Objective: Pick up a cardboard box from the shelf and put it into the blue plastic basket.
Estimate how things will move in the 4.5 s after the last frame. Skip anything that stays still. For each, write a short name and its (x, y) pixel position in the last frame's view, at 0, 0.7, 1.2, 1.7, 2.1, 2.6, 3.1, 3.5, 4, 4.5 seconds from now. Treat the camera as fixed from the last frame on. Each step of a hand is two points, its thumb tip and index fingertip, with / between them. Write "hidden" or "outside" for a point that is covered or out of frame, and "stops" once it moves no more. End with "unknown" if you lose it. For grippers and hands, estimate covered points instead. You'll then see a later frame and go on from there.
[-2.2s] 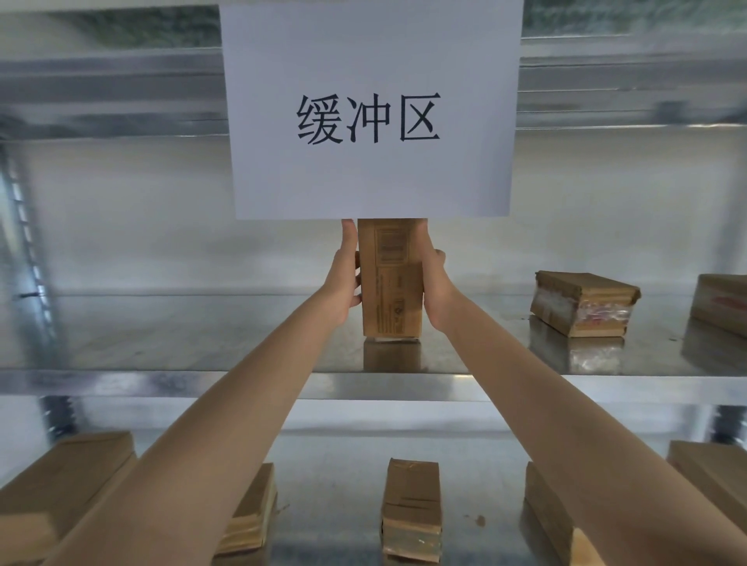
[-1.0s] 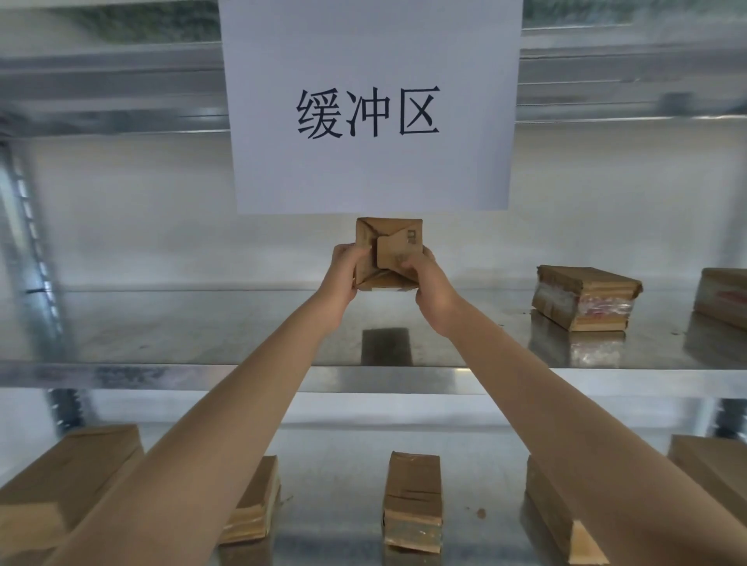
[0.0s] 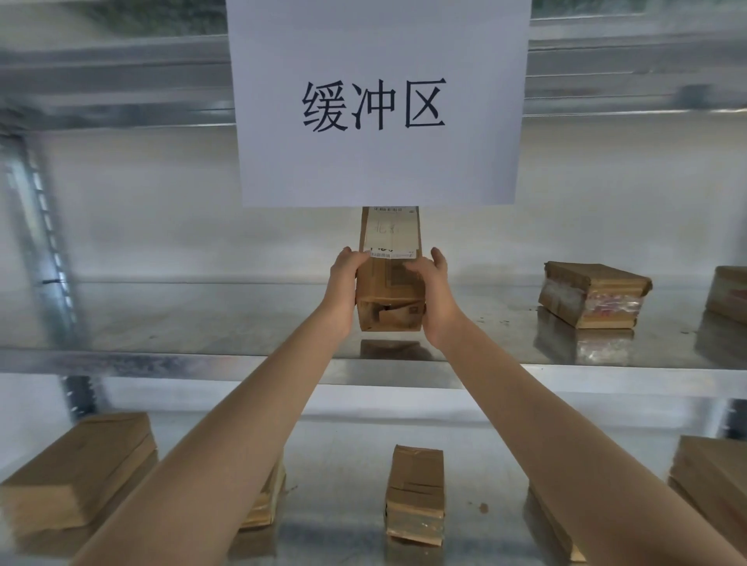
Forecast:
tall cardboard box with beige label: (390, 266) (99, 265) outside outside outside outside outside outside outside outside
left hand: (374, 251)/(378, 256) (111, 262)/(110, 249) outside outside outside outside outside outside outside outside
right hand: (401, 259)/(417, 250) (118, 271)/(137, 249) outside outside outside outside outside outside outside outside

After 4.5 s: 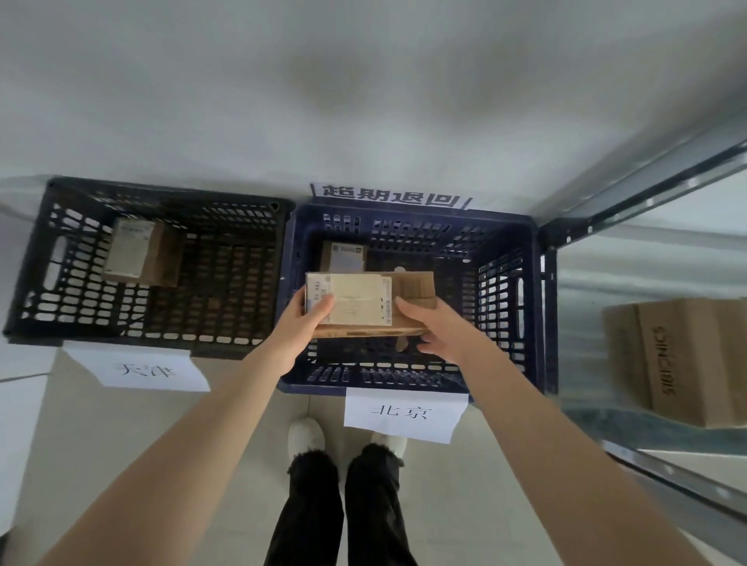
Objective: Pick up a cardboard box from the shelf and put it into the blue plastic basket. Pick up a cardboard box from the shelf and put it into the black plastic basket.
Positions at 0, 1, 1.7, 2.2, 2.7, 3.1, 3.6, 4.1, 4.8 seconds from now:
tall cardboard box with beige label: (370, 303) (358, 344) (363, 345) (358, 357) (358, 357) (358, 357) hidden hidden hidden
left hand: (337, 297)/(325, 288) (346, 341)/(321, 330) (351, 327)/(318, 295) (408, 311)/(403, 245) (448, 487)/(479, 402) outside unknown
right hand: (394, 306)/(411, 302) (363, 347)/(390, 339) (368, 342)/(408, 314) (424, 304)/(467, 264) (504, 529)/(578, 492) outside outside unknown

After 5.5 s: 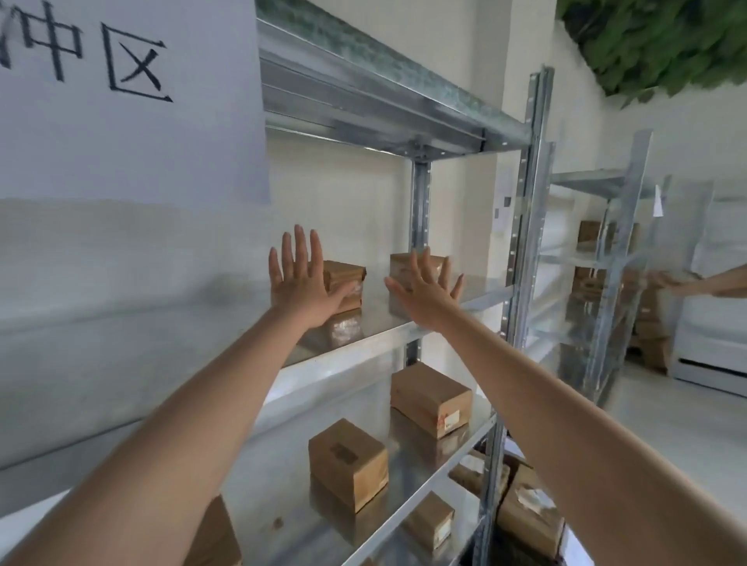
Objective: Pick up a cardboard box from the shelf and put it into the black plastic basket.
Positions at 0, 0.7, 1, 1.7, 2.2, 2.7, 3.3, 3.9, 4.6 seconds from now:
small taped box with white label: (343, 284) (343, 284) (337, 285) (327, 269) (325, 262) (326, 270) (327, 250) (320, 258) (282, 253)
left hand: (355, 278)/(313, 231) (326, 240)/(291, 267) (325, 245)/(359, 268) (312, 227)/(339, 260) (325, 212)/(334, 253) (339, 215)/(313, 251) (325, 216)/(340, 240) (329, 249)/(320, 255) (305, 253)/(282, 229)
right hand: (385, 278)/(409, 251) (383, 244)/(367, 257) (370, 241)/(327, 277) (367, 227)/(339, 256) (364, 219)/(334, 246) (354, 227)/(344, 246) (351, 227)/(334, 242) (346, 249)/(352, 250) (309, 251)/(297, 235)

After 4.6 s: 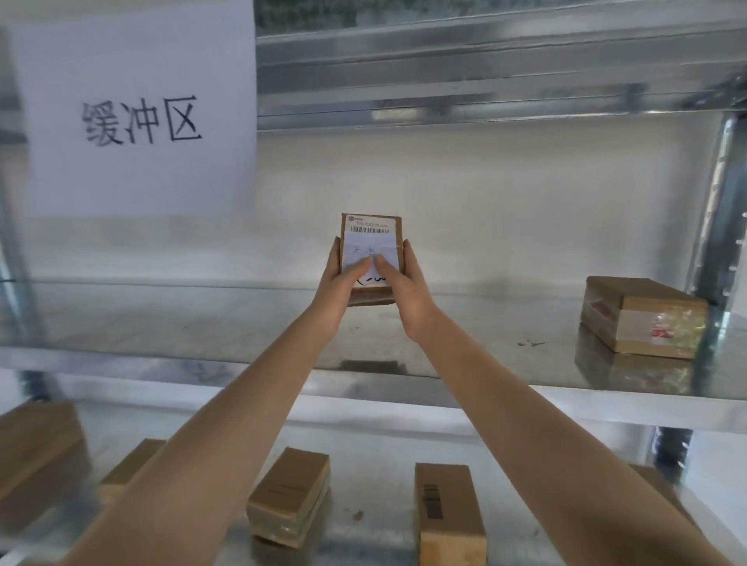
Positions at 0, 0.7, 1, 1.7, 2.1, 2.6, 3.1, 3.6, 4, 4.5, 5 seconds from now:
small taped box with white label: (371, 258) outside outside outside outside outside outside outside outside outside outside
left hand: (371, 260)/(361, 234) outside outside outside outside outside outside outside outside outside outside
right hand: (375, 258)/(379, 240) outside outside outside outside outside outside outside outside outside outside

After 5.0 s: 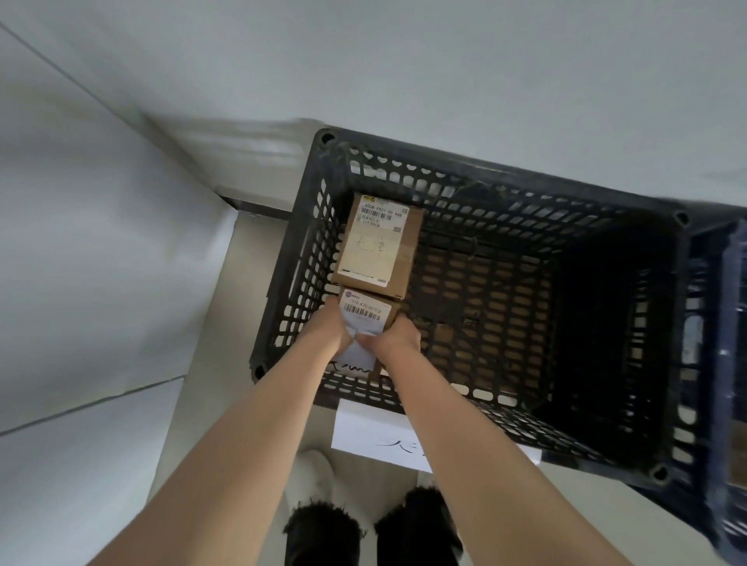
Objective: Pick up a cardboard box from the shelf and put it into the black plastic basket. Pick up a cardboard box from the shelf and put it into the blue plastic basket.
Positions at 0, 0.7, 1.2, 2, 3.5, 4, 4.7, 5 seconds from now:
small taped box with white label: (363, 329) (381, 341) (381, 341) hidden hidden hidden hidden hidden
left hand: (350, 330)/(344, 318) (413, 335)/(385, 261) outside unknown
right hand: (357, 330)/(374, 320) (469, 335)/(516, 300) outside unknown

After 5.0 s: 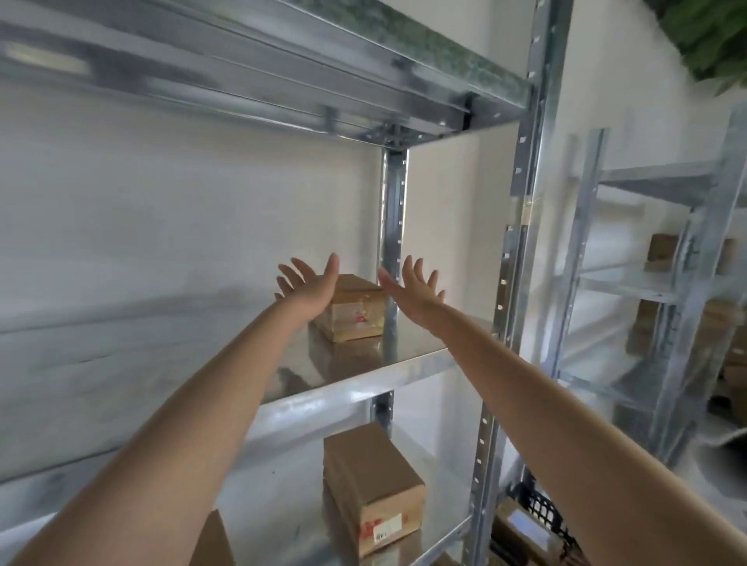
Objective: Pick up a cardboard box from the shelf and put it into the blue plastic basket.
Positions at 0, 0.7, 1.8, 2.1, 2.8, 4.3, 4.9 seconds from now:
small box with red-marked tape: (351, 307) (356, 305) (339, 270) (336, 276) (337, 263) (148, 263) hidden
left hand: (336, 259)/(297, 264) (321, 250)/(364, 287) (344, 283)/(338, 263) (330, 232)/(330, 255) (323, 261)/(316, 259) (151, 265)/(102, 235) unknown
right hand: (377, 270)/(406, 256) (388, 254)/(341, 288) (354, 291)/(339, 267) (353, 249)/(330, 261) (354, 276)/(350, 259) (166, 270)/(175, 242) unknown

